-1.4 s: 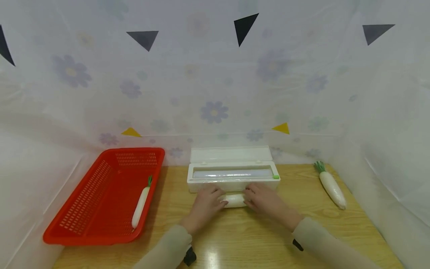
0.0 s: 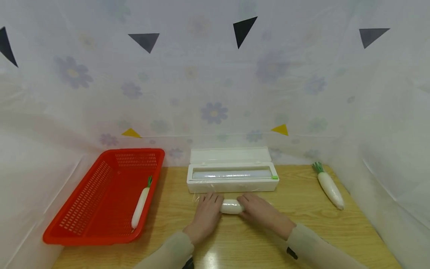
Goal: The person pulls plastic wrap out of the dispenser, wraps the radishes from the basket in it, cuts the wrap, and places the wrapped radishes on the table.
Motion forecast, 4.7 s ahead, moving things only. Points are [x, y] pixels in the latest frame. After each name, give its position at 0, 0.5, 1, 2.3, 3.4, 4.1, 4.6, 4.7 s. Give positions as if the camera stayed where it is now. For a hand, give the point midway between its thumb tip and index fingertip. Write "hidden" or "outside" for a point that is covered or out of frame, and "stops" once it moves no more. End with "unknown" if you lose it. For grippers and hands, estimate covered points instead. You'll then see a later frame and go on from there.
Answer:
white radish with green leaves: [232, 206] [232, 220] [232, 228] [233, 225] [232, 218] [230, 212] [230, 208] [229, 208]
clear plastic wrap sheet: [231, 203] [229, 211] [232, 216] [233, 217] [232, 215] [230, 212] [230, 208] [229, 208]
left hand: [224, 205] [225, 223] [226, 229] [228, 228] [222, 215] [221, 212] [219, 210] [218, 209]
right hand: [241, 207] [242, 219] [242, 229] [241, 225] [243, 217] [242, 213] stops

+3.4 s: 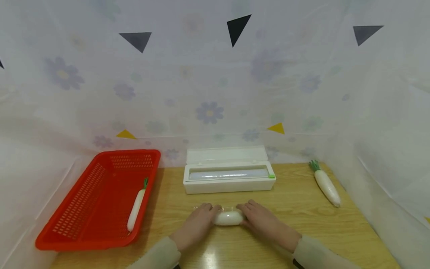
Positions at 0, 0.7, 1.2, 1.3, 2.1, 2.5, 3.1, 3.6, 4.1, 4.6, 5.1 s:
white radish with green leaves: [229, 218] [227, 212] [227, 208] [226, 208] [227, 212] [227, 215] [228, 211] [229, 215] [227, 214] stops
left hand: [220, 215] [218, 212] [216, 210] [215, 209] [212, 220] [215, 221] [215, 218] [215, 214] [214, 219] [211, 218] [204, 217]

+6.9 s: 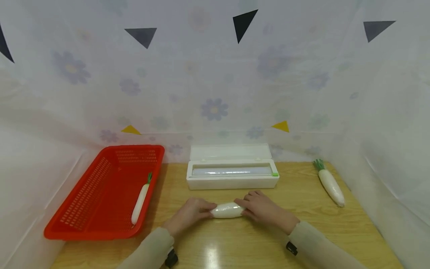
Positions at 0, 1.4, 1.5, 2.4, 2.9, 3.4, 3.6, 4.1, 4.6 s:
right hand: [240, 207] [240, 208] [240, 208] [240, 210] [241, 210] [255, 204] stops

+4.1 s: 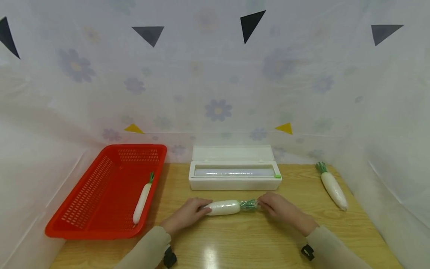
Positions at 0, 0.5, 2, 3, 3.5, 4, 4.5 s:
white radish with green leaves: [228, 207] [228, 207] [229, 207] [229, 212] [230, 215] [231, 220] [231, 222]
clear plastic wrap sheet: [228, 207] [228, 207] [229, 207] [229, 212] [230, 215] [231, 220] [231, 222]
left hand: [215, 206] [215, 206] [216, 207] [218, 213] [220, 221] [222, 222] [225, 226]

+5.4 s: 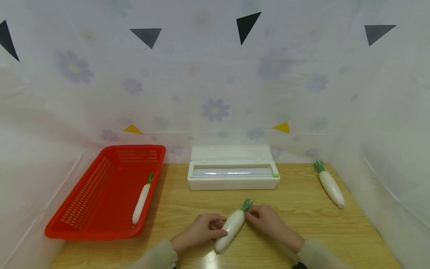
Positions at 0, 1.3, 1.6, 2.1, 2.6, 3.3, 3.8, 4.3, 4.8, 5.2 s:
white radish with green leaves: [232, 227] [243, 230] [256, 229] [288, 226] [314, 201] [311, 184] [311, 184] [311, 184] [312, 190] [310, 182]
clear plastic wrap sheet: [232, 227] [243, 230] [256, 229] [288, 226] [314, 201] [311, 184] [311, 184] [311, 184] [312, 190] [310, 182]
left hand: [230, 229] [238, 235] [229, 231] [208, 212] [202, 210] [201, 210] [201, 209] [202, 208] [202, 193] [197, 177]
right hand: [247, 218] [245, 222] [257, 219] [286, 217] [316, 193] [312, 180] [312, 179] [312, 175] [298, 167] [276, 172]

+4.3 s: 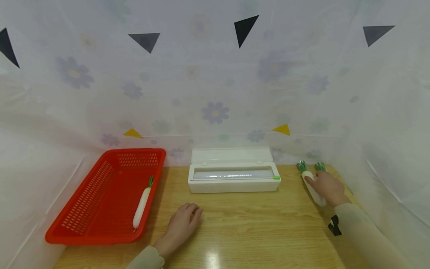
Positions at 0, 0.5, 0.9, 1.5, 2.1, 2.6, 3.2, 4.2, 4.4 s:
left hand: [203, 211] [202, 196] [197, 180] [200, 178] [201, 174] [201, 174] [200, 169] [194, 150] [193, 148]
right hand: [314, 176] [299, 169] [277, 174] [268, 178] [265, 174] [267, 172] [267, 167] [275, 148] [276, 145]

